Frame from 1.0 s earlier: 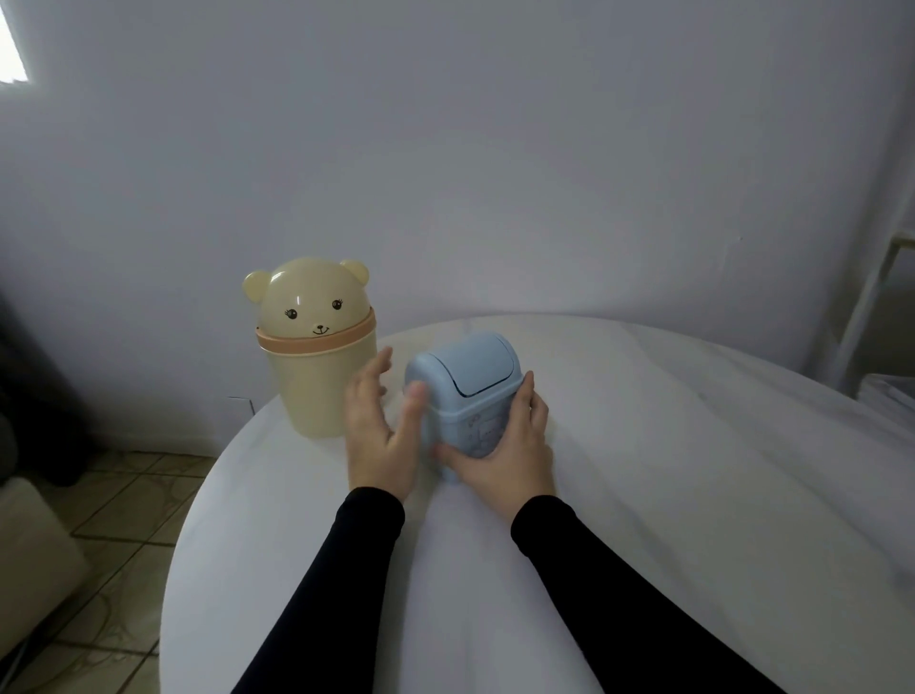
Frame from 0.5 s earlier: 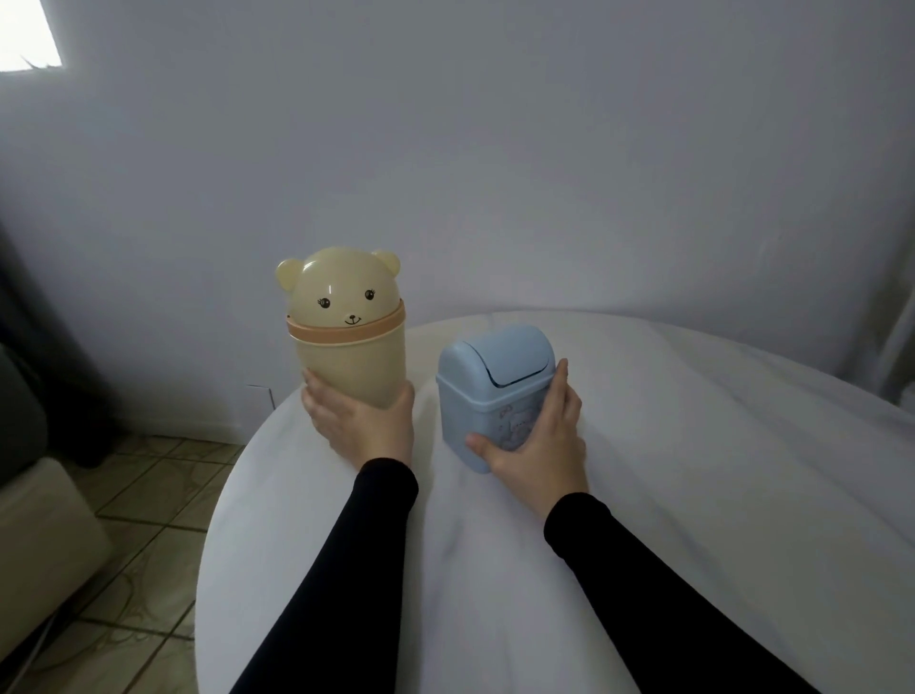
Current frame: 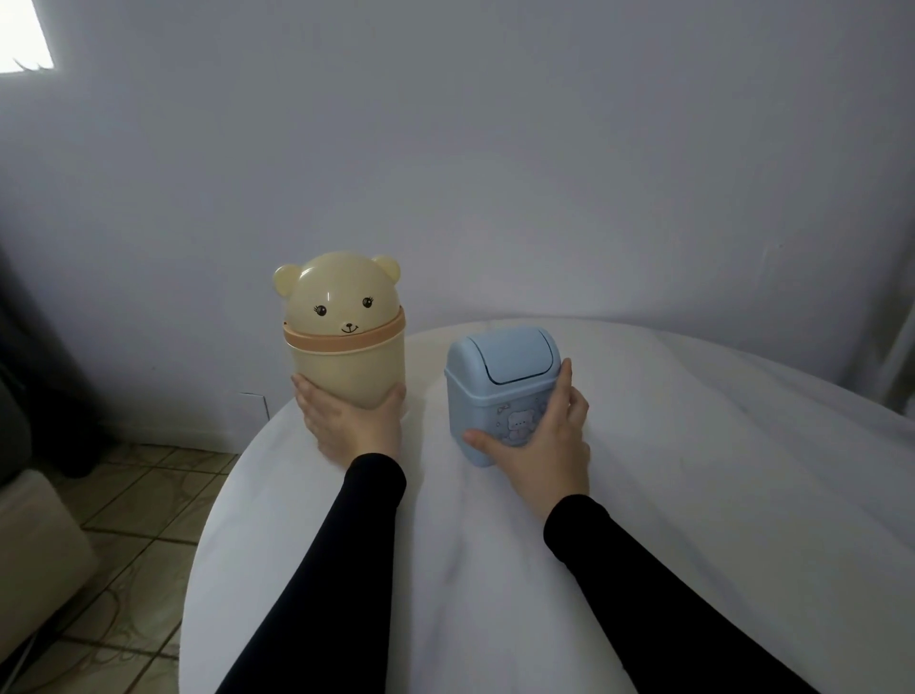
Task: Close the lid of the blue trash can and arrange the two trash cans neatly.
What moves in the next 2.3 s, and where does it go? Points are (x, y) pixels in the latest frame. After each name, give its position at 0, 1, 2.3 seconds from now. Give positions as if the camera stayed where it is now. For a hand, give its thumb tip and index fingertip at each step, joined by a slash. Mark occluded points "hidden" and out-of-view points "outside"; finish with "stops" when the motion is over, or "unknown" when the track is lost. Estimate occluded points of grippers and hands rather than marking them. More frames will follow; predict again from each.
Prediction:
blue swing-lid trash can: (503, 392) (627, 366) (624, 348)
cream bear-shaped trash can: (345, 346) (513, 340) (533, 324)
left hand: (399, 382)/(291, 374) (554, 389)/(457, 352) (576, 364)/(477, 338)
right hand: (463, 436)/(566, 359) (577, 392)/(692, 344) (576, 373)/(685, 329)

